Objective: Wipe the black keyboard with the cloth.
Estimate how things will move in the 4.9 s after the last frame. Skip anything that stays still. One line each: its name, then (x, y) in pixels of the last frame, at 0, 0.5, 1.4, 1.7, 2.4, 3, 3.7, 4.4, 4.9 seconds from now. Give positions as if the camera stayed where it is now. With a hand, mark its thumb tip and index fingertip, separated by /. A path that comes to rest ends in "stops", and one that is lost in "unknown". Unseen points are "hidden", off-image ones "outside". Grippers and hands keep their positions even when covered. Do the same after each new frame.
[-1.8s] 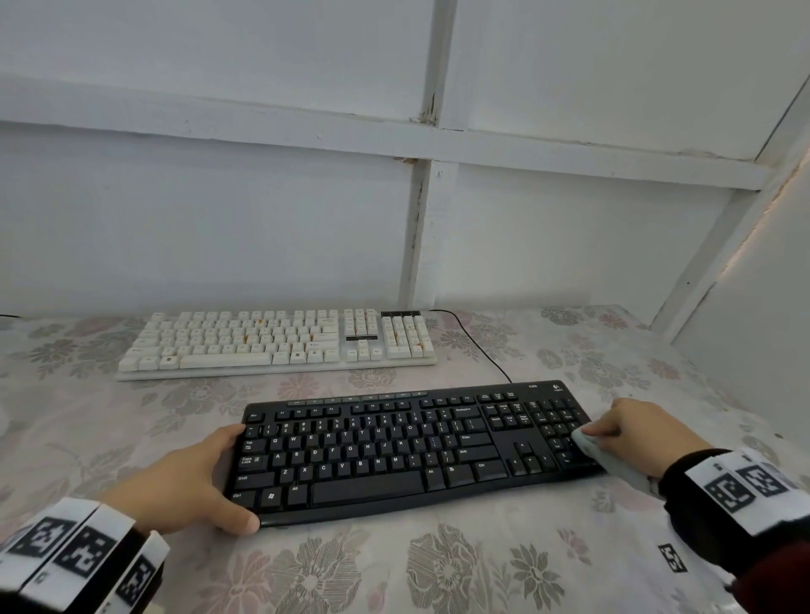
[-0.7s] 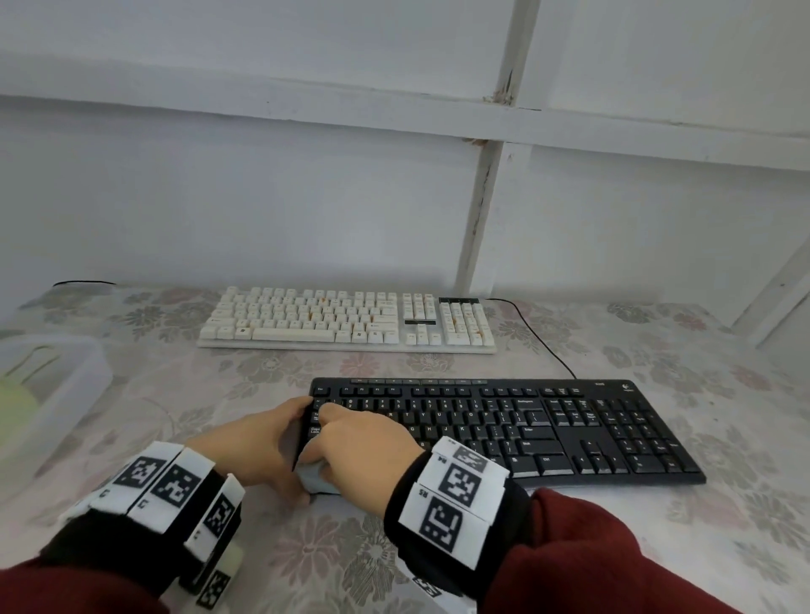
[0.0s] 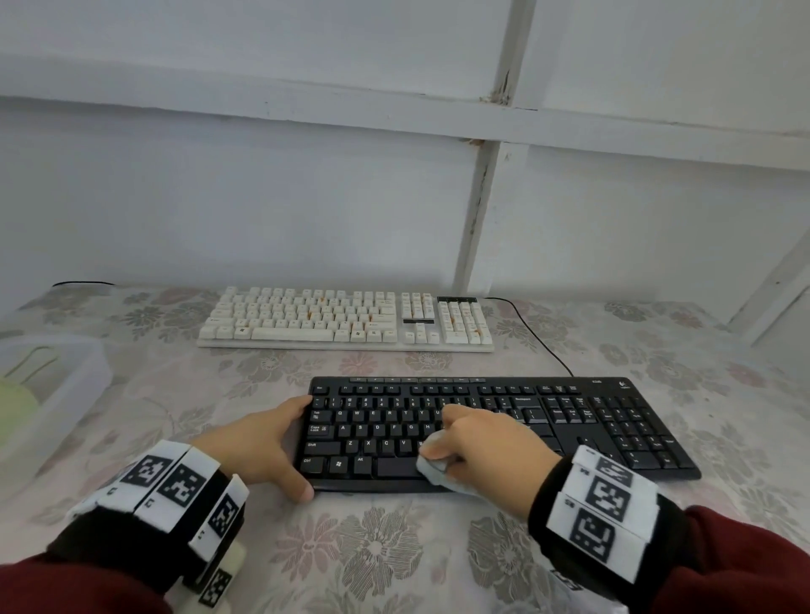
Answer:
black keyboard: (494, 428) (496, 428) (479, 432) (475, 433) (473, 434) (463, 435) (463, 433) (465, 435) (470, 437)
gray cloth: (439, 470) (371, 449) (501, 465) (502, 470) (510, 476) (588, 467) (705, 460) (704, 477) (638, 410)
left hand: (313, 500)/(314, 393) (312, 498)/(316, 396) (319, 496)/(314, 391) (328, 491)/(318, 393) (325, 498)/(317, 393) stops
right hand: (453, 452)/(469, 466) (363, 425)/(380, 444) (512, 446)/(513, 458) (518, 456)/(525, 466) (520, 460)/(502, 473) (588, 456)/(576, 464) (705, 447)/(685, 450) (688, 457)/(668, 452) (633, 389)/(617, 382)

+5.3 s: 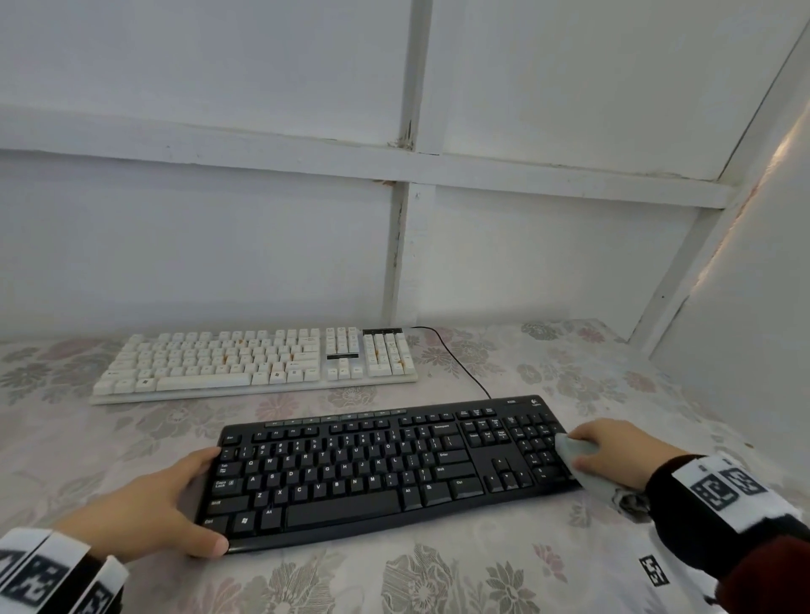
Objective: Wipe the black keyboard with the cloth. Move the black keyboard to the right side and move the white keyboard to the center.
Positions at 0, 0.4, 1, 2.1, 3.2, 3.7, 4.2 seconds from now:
gray cloth: (589, 468) (629, 501) (620, 485) outside outside outside hidden
left hand: (216, 567)/(229, 446) (219, 563)/(230, 443) (189, 588)/(204, 487) outside outside outside outside
right hand: (580, 457)/(568, 456) (615, 489)/(593, 471) (586, 473)/(569, 443) outside outside outside (158, 460)/(213, 396)

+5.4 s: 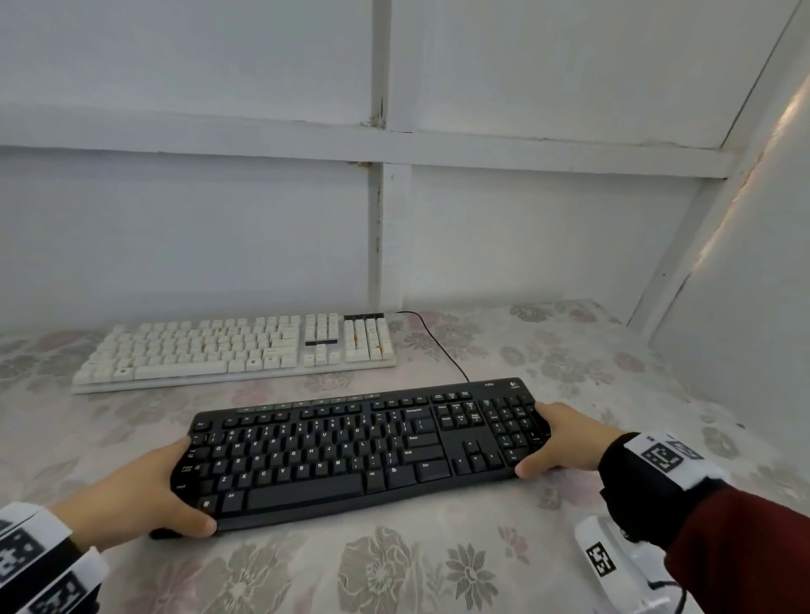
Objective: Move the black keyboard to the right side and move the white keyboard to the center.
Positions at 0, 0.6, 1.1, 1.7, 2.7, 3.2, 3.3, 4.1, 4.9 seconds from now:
black keyboard: (364, 451) (453, 399) (506, 361) (486, 352) (483, 350) (483, 347) (483, 345) (519, 330) (519, 330)
white keyboard: (238, 349) (238, 349) (238, 349) (238, 349) (238, 349) (238, 349) (238, 349) (257, 347) (243, 352)
left hand: (205, 563)/(224, 461) (371, 446)/(353, 393) (460, 379)/(412, 343) (431, 364)/(393, 329) (428, 356)/(398, 329) (431, 347)/(412, 316) (419, 345)/(405, 316) (111, 376)/(96, 348) (125, 383)/(95, 359)
right hand: (516, 478)/(517, 431) (614, 410)/(601, 380) (647, 366)/(634, 343) (616, 348)/(609, 330) (610, 344)/(605, 326) (600, 347)/(604, 331) (588, 341)/(597, 324) (360, 356)/(370, 338) (355, 366)/(371, 349)

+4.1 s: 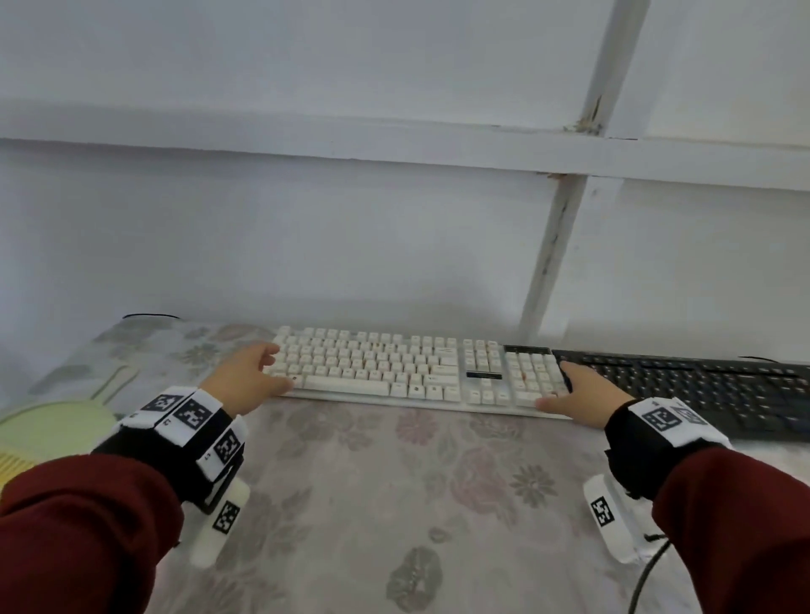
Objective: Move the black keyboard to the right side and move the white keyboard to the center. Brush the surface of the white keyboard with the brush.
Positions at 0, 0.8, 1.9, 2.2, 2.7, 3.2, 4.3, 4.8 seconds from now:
green brush with yellow bristles: (44, 437) (44, 437) (44, 437) (44, 437) (44, 437) (44, 437) (110, 443) (119, 398)
white keyboard: (418, 371) (404, 377) (411, 481) (443, 516) (475, 555) (467, 569) (294, 613) (294, 613)
left hand: (288, 385)/(273, 352) (294, 390)/(266, 358) (264, 529)/(213, 459) (284, 553)/(229, 472) (297, 590)/(248, 493) (282, 588)/(249, 488) outside outside
right hand: (537, 403)/(543, 381) (525, 412)/(550, 397) (577, 545)/(599, 483) (636, 612)/(642, 537) outside/(669, 570) (658, 610)/(667, 530) (80, 416)/(129, 388) (95, 364)/(109, 362)

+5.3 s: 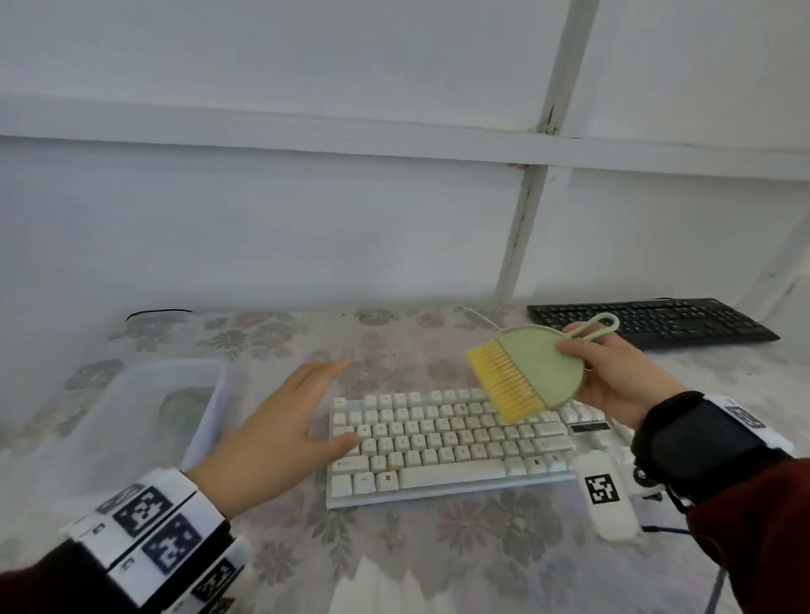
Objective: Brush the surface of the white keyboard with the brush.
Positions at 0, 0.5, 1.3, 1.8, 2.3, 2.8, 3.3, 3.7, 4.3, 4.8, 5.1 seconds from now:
green brush with yellow bristles: (532, 370) (676, 408) (665, 398) (721, 361) (727, 354) (734, 396) (748, 379) (782, 426) (751, 426) (741, 421) (782, 403)
white keyboard: (475, 441) (543, 436) (540, 432) (526, 430) (539, 426) (546, 424) (531, 426) (529, 427) (519, 426) (533, 427) (509, 429)
left hand: (368, 430)/(360, 349) (415, 484)/(348, 393) (374, 512)/(345, 423) (362, 508)/(326, 388) (372, 510)/(339, 374) (380, 503)/(348, 374) (365, 504)/(341, 381) (367, 508)/(337, 382) (352, 504)/(330, 387) (359, 498)/(360, 374) (351, 512)/(331, 390)
right hand: (559, 345)/(566, 336) (691, 387)/(698, 384) (684, 381)/(687, 384) (751, 348)/(770, 346) (746, 339)/(735, 312) (744, 389)/(733, 364) (765, 371)/(746, 335) (789, 402)/(767, 372) (751, 410)/(732, 378) (745, 409)/(724, 375) (783, 385)/(763, 349)

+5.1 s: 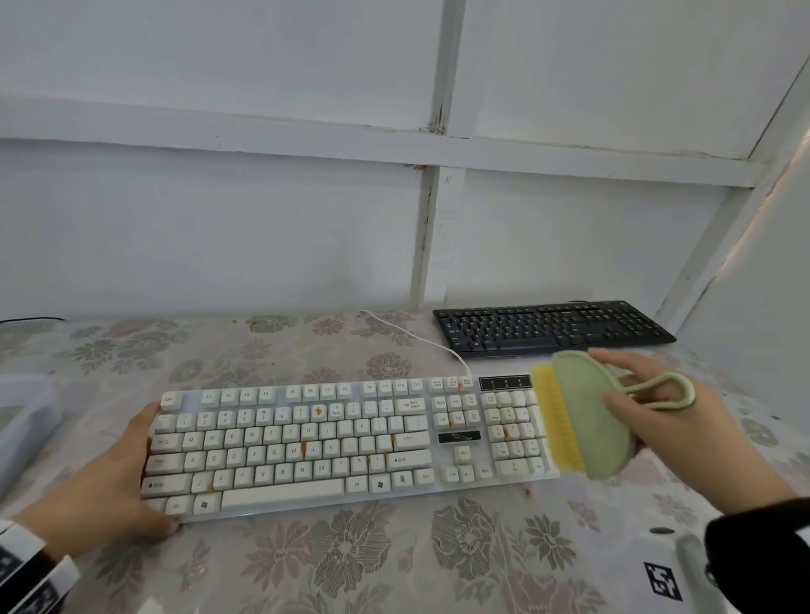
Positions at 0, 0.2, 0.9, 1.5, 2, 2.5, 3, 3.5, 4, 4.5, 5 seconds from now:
green brush with yellow bristles: (583, 415) (558, 398) (547, 421) (534, 421) (533, 407) (529, 398) (530, 462) (505, 440) (538, 438) (495, 414) (508, 415)
right hand: (604, 394)/(581, 357) (575, 383)/(557, 345) (560, 398)/(541, 363) (547, 398)/(526, 363) (551, 389)/(531, 352) (548, 374)/(529, 336) (539, 423)/(511, 394) (509, 412)/(487, 385) (537, 390)/(507, 371) (510, 391)/(489, 361) (524, 391)/(501, 360)

